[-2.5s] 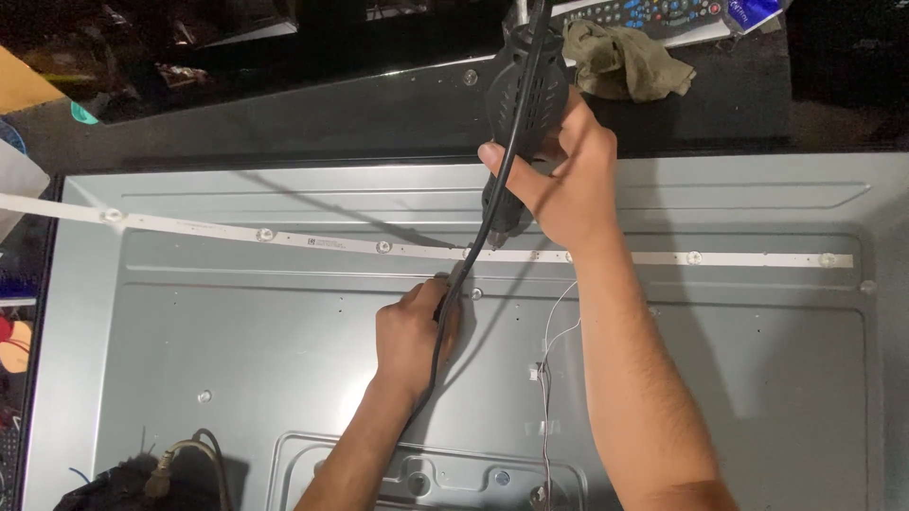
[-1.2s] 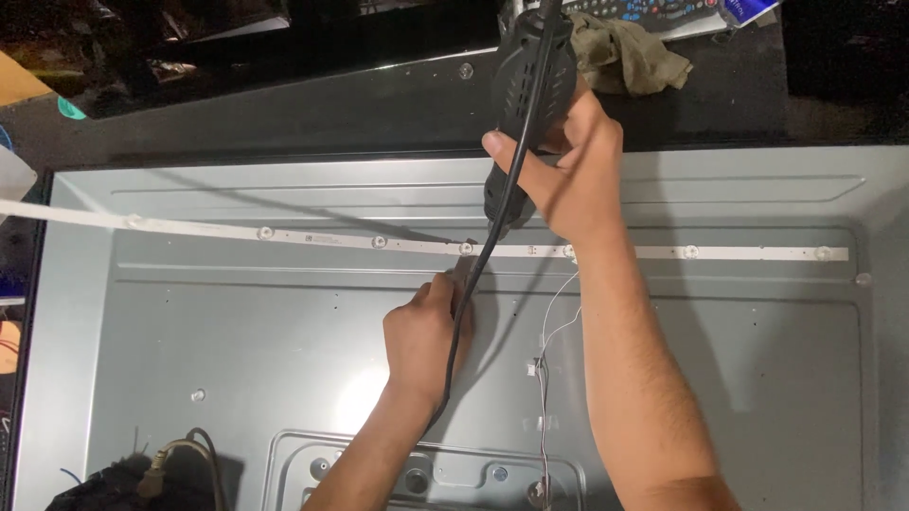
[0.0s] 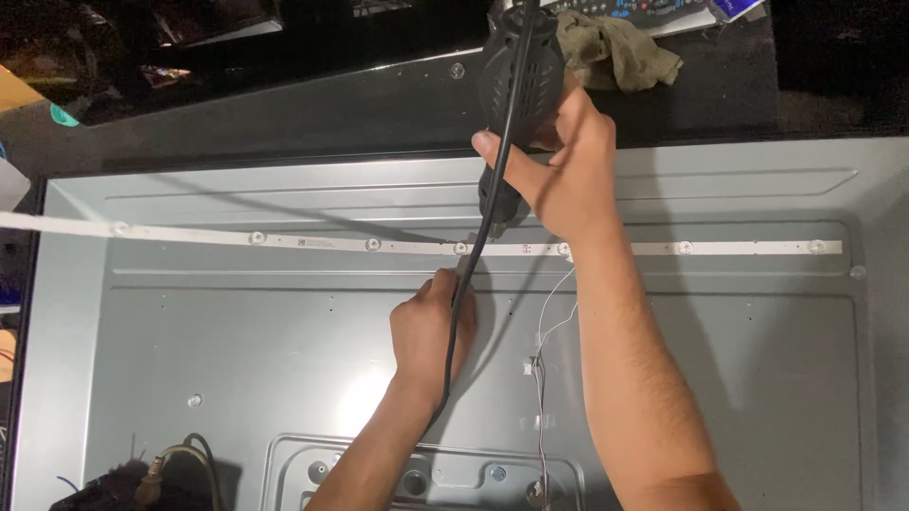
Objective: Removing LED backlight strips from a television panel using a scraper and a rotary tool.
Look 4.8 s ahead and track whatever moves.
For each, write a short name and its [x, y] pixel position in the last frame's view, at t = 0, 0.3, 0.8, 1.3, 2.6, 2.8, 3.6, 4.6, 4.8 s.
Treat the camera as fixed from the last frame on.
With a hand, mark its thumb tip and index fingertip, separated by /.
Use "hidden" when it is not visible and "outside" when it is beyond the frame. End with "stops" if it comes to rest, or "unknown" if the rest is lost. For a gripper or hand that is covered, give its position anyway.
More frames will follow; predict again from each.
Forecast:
black corded heat gun: [517, 99] [520, 96] [527, 96] [515, 105] [643, 196] [641, 197] [639, 191] [646, 192] [647, 190]
left hand: [454, 295]/[448, 307] [449, 296]/[448, 305] [450, 288]/[449, 301] [462, 291]/[461, 300] [476, 285]/[461, 288] [474, 285]/[462, 287] [476, 288]/[463, 293] stops
right hand: [482, 139]/[511, 96] [483, 139]/[513, 102] [490, 134]/[515, 89] [480, 134]/[515, 80] [587, 225]/[629, 178] [589, 227]/[635, 181] [598, 207]/[645, 159] [601, 211]/[653, 158] [605, 208]/[653, 158]

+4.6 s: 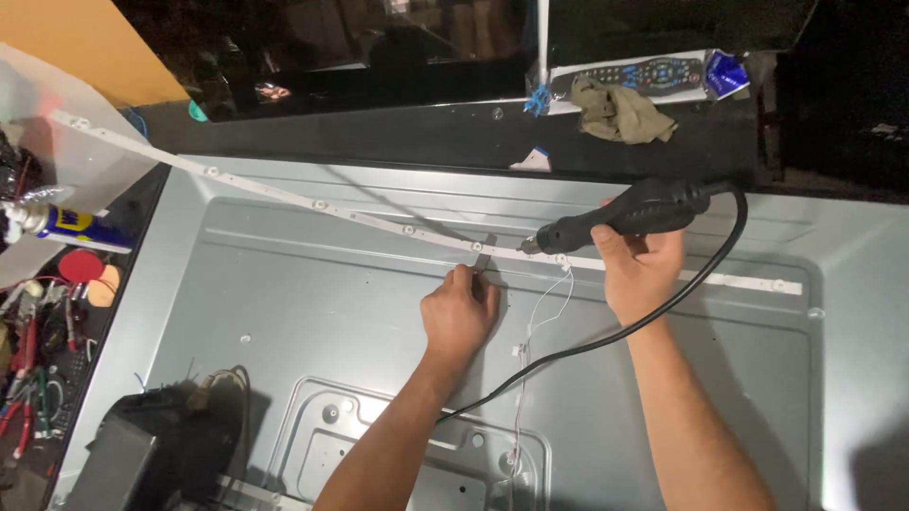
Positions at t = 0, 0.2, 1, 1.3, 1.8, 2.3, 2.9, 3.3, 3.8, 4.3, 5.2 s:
wooden-handled scraper knife: [480, 267] [479, 266] [480, 266] [482, 268] [478, 284] [477, 288] [477, 281] [474, 265] stops
left hand: [482, 286]/[473, 286] [481, 287]/[471, 285] [481, 283]/[470, 282] [484, 285]/[469, 283] [464, 327]/[440, 313] [272, 418]/[258, 348] [480, 312]/[447, 282] [464, 273]/[457, 291] [472, 266]/[468, 282] [468, 270]/[464, 287] [464, 272]/[462, 291]
right hand: [588, 225]/[633, 189] [592, 223]/[633, 189] [585, 216]/[621, 191] [584, 216]/[612, 200] [587, 217]/[615, 201] [600, 228]/[622, 206] [594, 209]/[626, 190] [593, 210]/[622, 195] [594, 207]/[624, 187] [597, 207]/[627, 191] [581, 213]/[609, 199]

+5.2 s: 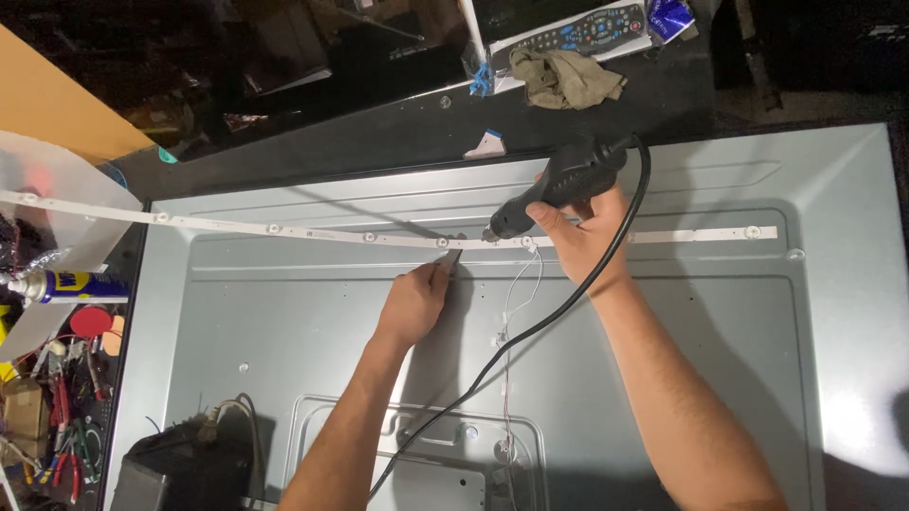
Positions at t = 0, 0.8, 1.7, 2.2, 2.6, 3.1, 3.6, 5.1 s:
black corded heat gun: [561, 182] [567, 179] [564, 178] [569, 175] [569, 176] [571, 174] [572, 173] [581, 169]
wooden-handled scraper knife: [447, 261] [449, 263] [454, 264] [456, 261] [456, 262] [458, 261] [460, 260] [466, 261]
left hand: [436, 269]/[441, 286] [440, 269]/[440, 291] [443, 272]/[444, 294] [446, 271]/[443, 294] [445, 270]/[444, 291] [446, 269]/[444, 292] [449, 267]/[448, 292] [458, 268]/[453, 290]
right hand: [523, 197]/[549, 177] [526, 191]/[552, 174] [525, 192]/[555, 168] [533, 189]/[561, 167] [529, 187]/[557, 166] [530, 188]/[558, 166] [531, 184]/[559, 164] [541, 175]/[569, 159]

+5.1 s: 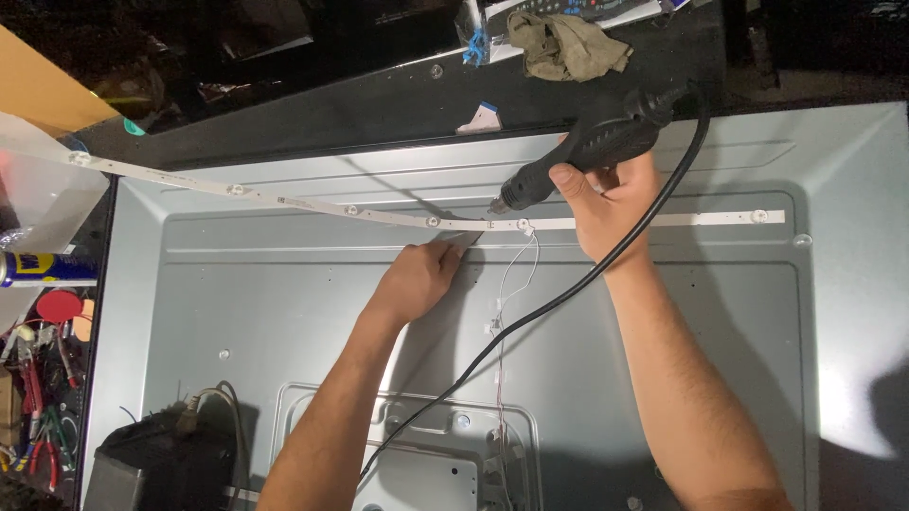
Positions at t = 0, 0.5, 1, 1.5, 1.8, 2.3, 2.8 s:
black corded heat gun: [588, 146] [589, 144] [592, 141] [593, 143] [606, 142] stops
white LED backlight strip: [352, 212] [352, 212] [350, 211] [351, 209] [351, 186] [351, 218] [351, 211]
left hand: [451, 251]/[446, 274] [455, 248]/[450, 275] [454, 249]/[450, 276] [455, 248]/[454, 272] [455, 244]/[449, 265] [468, 248]/[459, 269] [470, 257]/[459, 270]
right hand: [545, 152]/[575, 135] [553, 155]/[583, 134] [557, 152]/[587, 129] [561, 154]/[588, 135] [569, 144]/[597, 128] [568, 144]/[595, 138] [577, 155]/[618, 103]

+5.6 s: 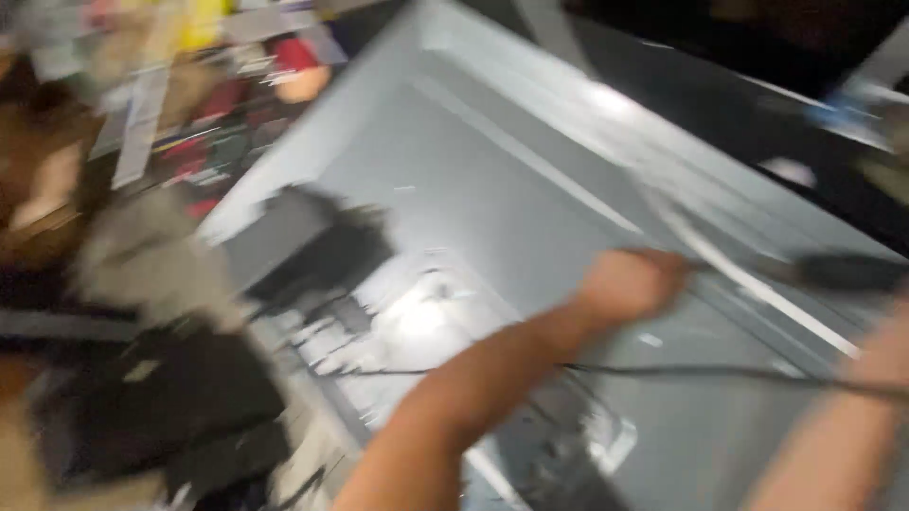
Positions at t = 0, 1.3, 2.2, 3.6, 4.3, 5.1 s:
black corded heat gun: [845, 273] outside outside outside outside outside
white LED backlight strip: [682, 227] [627, 161] stops
left hand: [678, 279]/[669, 275] [681, 263]/[656, 274] stops
right hand: [873, 232]/outside outside outside outside outside outside

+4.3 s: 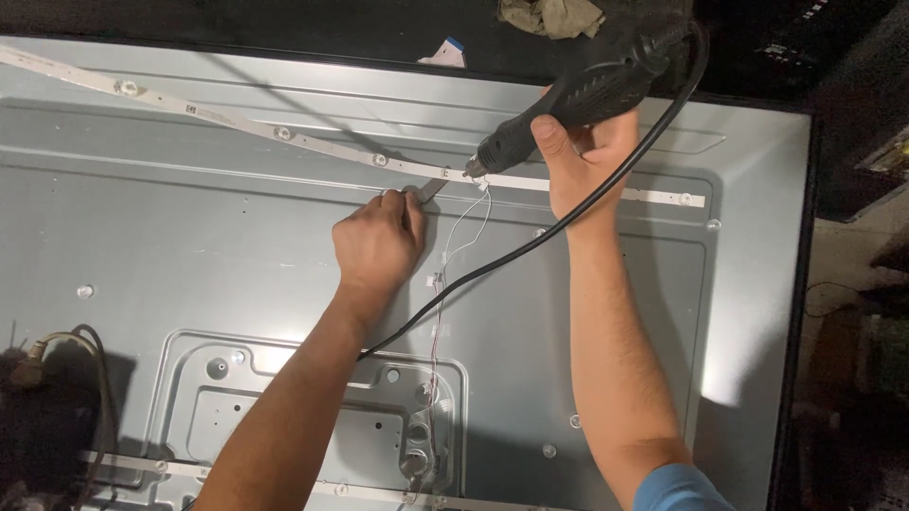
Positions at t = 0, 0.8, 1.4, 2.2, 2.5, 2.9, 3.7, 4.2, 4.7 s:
black corded heat gun: [579, 99] [576, 99] [585, 98] [584, 101] [582, 100] [586, 100] [590, 102] [612, 92] [648, 98]
wooden-handled scraper knife: [428, 192] [427, 192] [427, 193] [426, 192] [448, 210] [432, 201] [441, 194] [457, 201] [457, 196]
white LED backlight strip: [283, 133] [283, 133] [283, 132] [284, 127] [288, 134] [285, 134] [292, 120] [287, 115] [281, 120]
left hand: [408, 194]/[397, 219] [411, 198]/[400, 217] [408, 210]/[397, 222] [415, 202]/[401, 212] [423, 226]/[409, 230] [410, 214]/[397, 227] [432, 206]/[406, 226] [454, 206]/[431, 218] [455, 205]/[432, 213]
right hand: [539, 119]/[571, 88] [528, 108]/[567, 79] [533, 100]/[570, 78] [538, 102]/[572, 81] [535, 109]/[568, 85] [546, 106]/[569, 89] [544, 106]/[579, 76] [559, 99]/[599, 78] [617, 97]/[651, 79]

